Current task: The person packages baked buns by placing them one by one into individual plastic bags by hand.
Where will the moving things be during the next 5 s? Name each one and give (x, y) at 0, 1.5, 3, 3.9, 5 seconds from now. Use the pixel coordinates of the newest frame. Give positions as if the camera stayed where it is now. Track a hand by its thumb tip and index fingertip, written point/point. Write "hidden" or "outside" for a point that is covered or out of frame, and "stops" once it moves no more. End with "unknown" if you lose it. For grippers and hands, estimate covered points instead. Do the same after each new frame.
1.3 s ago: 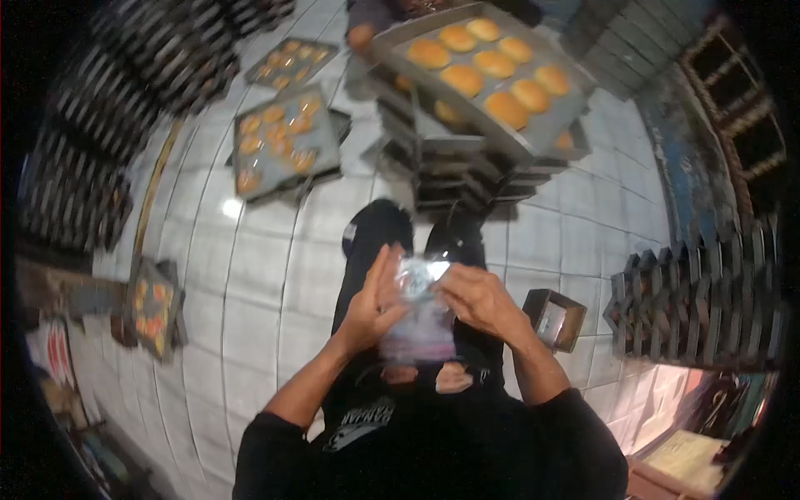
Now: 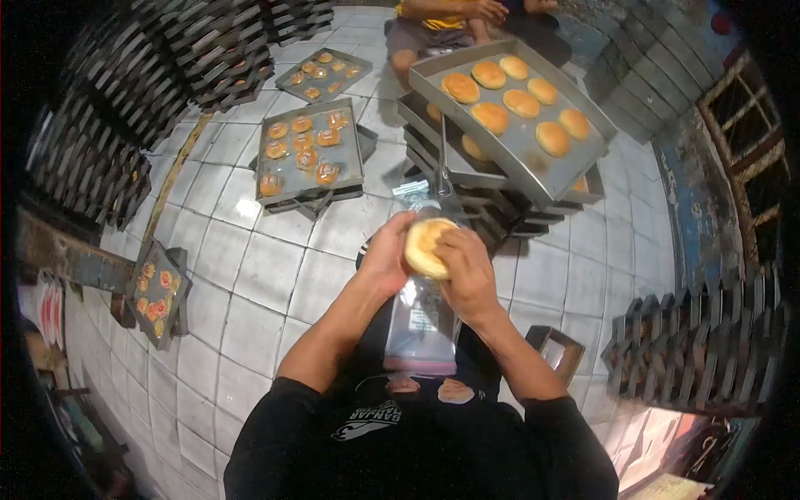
golden baked bun: (429, 246) (370, 228) (456, 203) (530, 155) (530, 155)
golden baked bun: (490, 116) (490, 116) (490, 116) (490, 116) (471, 221)
clear plastic bag: (419, 215) (368, 229) (458, 206) (392, 236) (415, 200)
left hand: (410, 211)/(431, 216) (331, 217)/(365, 207) (395, 210)/(407, 200) (386, 259)/(391, 265) (406, 207)/(407, 210)
right hand: (442, 265)/(441, 247) (386, 282)/(389, 268) (484, 238)/(483, 236) (485, 93)/(495, 95) (463, 231)/(476, 210)

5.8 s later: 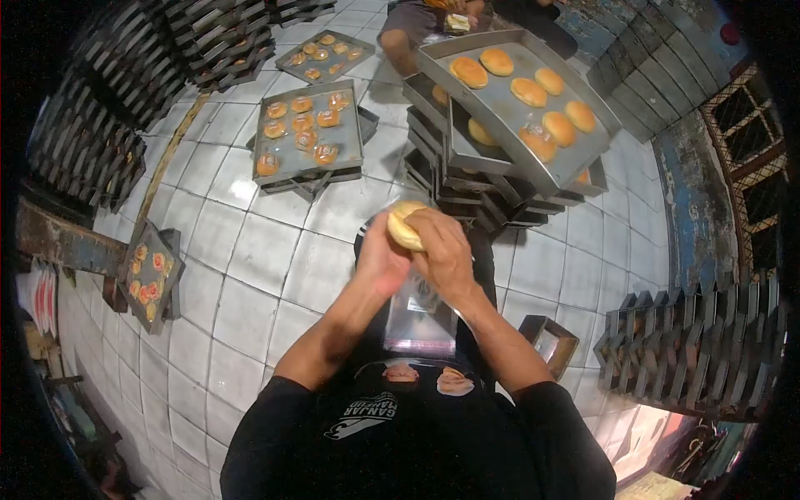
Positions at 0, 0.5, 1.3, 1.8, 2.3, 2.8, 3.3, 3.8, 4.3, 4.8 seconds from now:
golden baked bun: (408, 225) (405, 185) (358, 200) (401, 239) (402, 217) (499, 129) (505, 110) stops
golden baked bun: (469, 72) (469, 72) (469, 72) (469, 72) (469, 72) (469, 72) (469, 72) (469, 74) (433, 104) (398, 224)
clear plastic bag: (408, 215) (409, 188) (358, 203) (402, 236) (403, 217) (500, 130) (505, 110) stops
clear plastic bag: hidden hidden hidden hidden hidden hidden (439, 273) (409, 214) (364, 174) (395, 191)
left hand: (387, 209)/(408, 201) (402, 192)/(405, 177) (329, 193)/(359, 183) (380, 203)/(393, 206) (358, 217)/(365, 226) (424, 203)/(427, 187) (421, 283)/(424, 269) (393, 240)/(404, 247) (357, 173)/(366, 176) (377, 195)/(400, 196)
right hand: (416, 245)/(411, 220) (414, 233)/(408, 198) (410, 333)/(417, 326) (419, 210)/(424, 219) (442, 211)/(442, 233) (522, 168)/(526, 154) (458, 291)/(462, 285) (464, 62)/(481, 65) (433, 107)/(434, 93) (402, 258)/(396, 232)

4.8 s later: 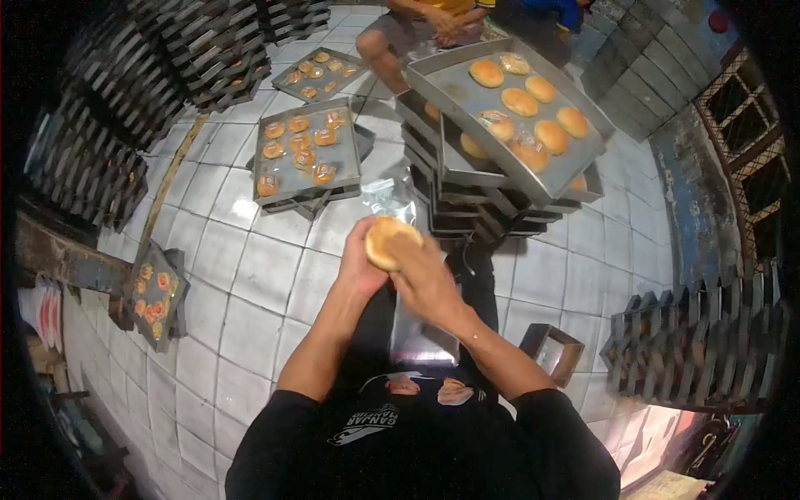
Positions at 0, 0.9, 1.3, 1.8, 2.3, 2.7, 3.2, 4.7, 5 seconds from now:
golden baked bun: (392, 242) (357, 207) (356, 220) (382, 265) (402, 260) (404, 250) (448, 86) stops
golden baked bun: (551, 136) (551, 136) (551, 136) (551, 136) (551, 136) (551, 136) (551, 136) (441, 242) (399, 247)
clear plastic bag: (389, 210) (362, 210) (359, 222) (385, 265) (402, 250) (405, 251) (448, 86) stops
left hand: (372, 215)/(394, 215) (322, 201)/(358, 188) (319, 214)/(348, 203) (360, 240)/(390, 238) (361, 217)/(369, 226) (361, 247)/(370, 255) (408, 297)/(408, 273) (407, 197)/(424, 204) (385, 218)/(409, 217)
right hand: (397, 276)/(390, 251) (382, 303)/(392, 301) (390, 306)/(398, 299) (396, 278)/(397, 259) (412, 210)/(420, 225) (423, 267)/(416, 274) (437, 238)/(443, 208) (455, 262)/(452, 243) (408, 280)/(405, 246)

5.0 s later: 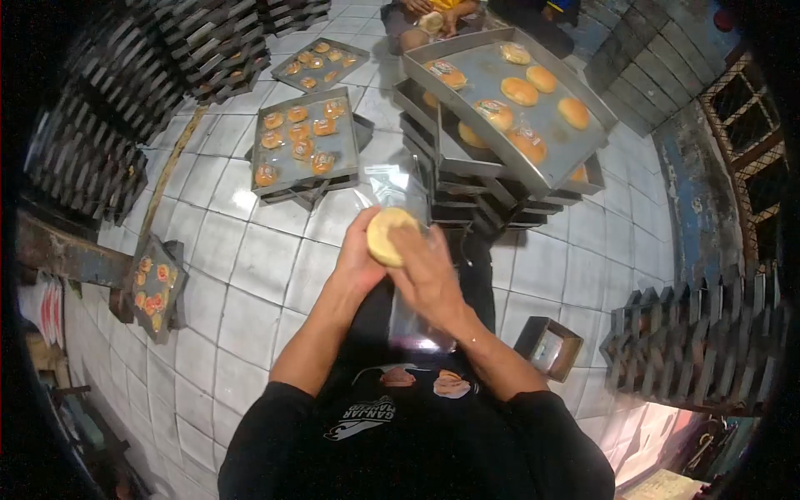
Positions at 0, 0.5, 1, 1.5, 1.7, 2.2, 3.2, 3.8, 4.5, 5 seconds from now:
golden baked bun: (392, 236) (393, 196) (363, 200) (387, 212) (362, 220) (404, 250) (560, 132) stops
golden baked bun: (520, 91) (520, 91) (520, 91) (520, 91) (520, 91) (520, 91) (520, 91) (520, 91) (500, 57) (435, 228)
clear plastic bag: (391, 197) (395, 193) (366, 204) (388, 216) (364, 222) (407, 244) (560, 132) stops
clear plastic bag: hidden hidden hidden hidden hidden hidden hidden (393, 232) (366, 215) (413, 196)
left hand: (378, 207)/(403, 206) (370, 200)/(391, 187) (319, 197)/(358, 183) (343, 207)/(375, 197) (325, 205)/(361, 197) (373, 210)/(385, 216) (405, 288)/(411, 265) (387, 237)/(393, 251) (360, 218)/(372, 219) (406, 192)/(429, 196)
right hand: (400, 270)/(397, 235) (403, 234)/(397, 213) (377, 272)/(390, 278) (375, 279)/(382, 278) (394, 304)/(397, 287) (410, 220)/(416, 224) (511, 245)/(518, 225) (545, 78)/(543, 85) (499, 57)/(510, 54) (444, 253)/(444, 228)

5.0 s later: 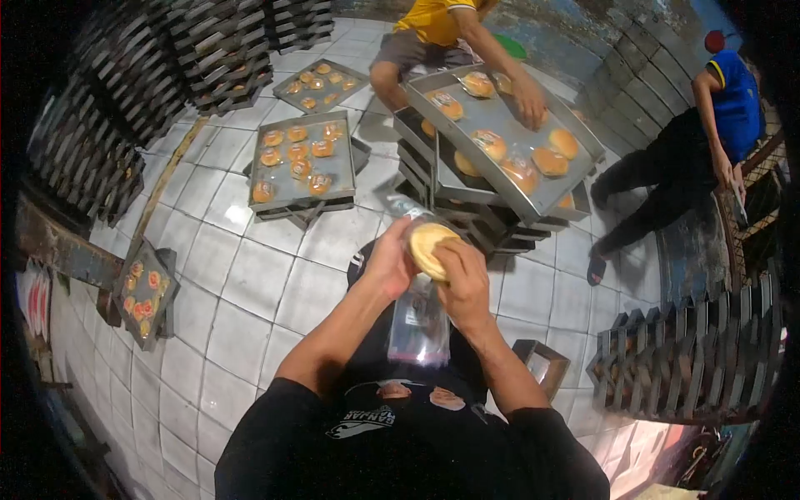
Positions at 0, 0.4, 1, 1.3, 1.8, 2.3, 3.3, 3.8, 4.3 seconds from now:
golden baked bun: (432, 250) (400, 236) (379, 229) (375, 272) (394, 263) (430, 227) (505, 123) stops
clear plastic bag: (410, 220) (401, 234) (386, 231) (384, 273) (400, 249) (431, 230) (505, 123) stops
clear plastic bag: hidden hidden hidden hidden hidden hidden (409, 326) (399, 249) (396, 241)
left hand: (407, 215)/(427, 220) (385, 250)/(398, 237) (337, 217)/(373, 207) (337, 240)/(365, 237) (352, 222)/(358, 228) (375, 220)/(387, 216) (390, 317)/(400, 300) (399, 261)/(401, 273) (388, 249)/(396, 250)
right hand: (441, 273)/(442, 249) (399, 273)/(395, 243) (368, 358)/(373, 350) (374, 286)/(378, 269) (412, 216)/(414, 235) (450, 250)/(440, 250) (434, 306)/(435, 281) (547, 124)/(546, 125) (538, 128)/(548, 122)

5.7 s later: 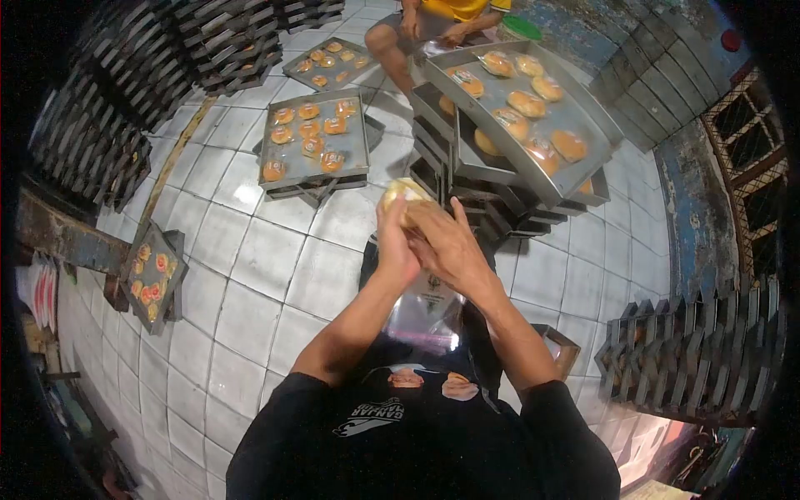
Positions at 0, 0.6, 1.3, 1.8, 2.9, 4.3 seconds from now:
golden baked bun: (405, 199) (398, 250) (410, 244) (596, 121) hidden hidden
golden baked bun: hidden hidden hidden hidden (538, 157) (442, 235)
clear plastic bag: (405, 196) (398, 250) (410, 245) (600, 124) hidden hidden
clear plastic bag: hidden hidden hidden hidden (434, 290) (431, 202)
left hand: (391, 195)/(406, 187) (369, 217)/(395, 215) (376, 240)/(379, 252) (427, 252)/(408, 221) (422, 301)/(424, 306) (423, 208)/(450, 212)
right hand: (421, 239)/(416, 216) (413, 273)/(415, 255) (439, 249)/(435, 264) (597, 164)/(604, 157) (485, 265)/(484, 247) (451, 261)/(450, 246)

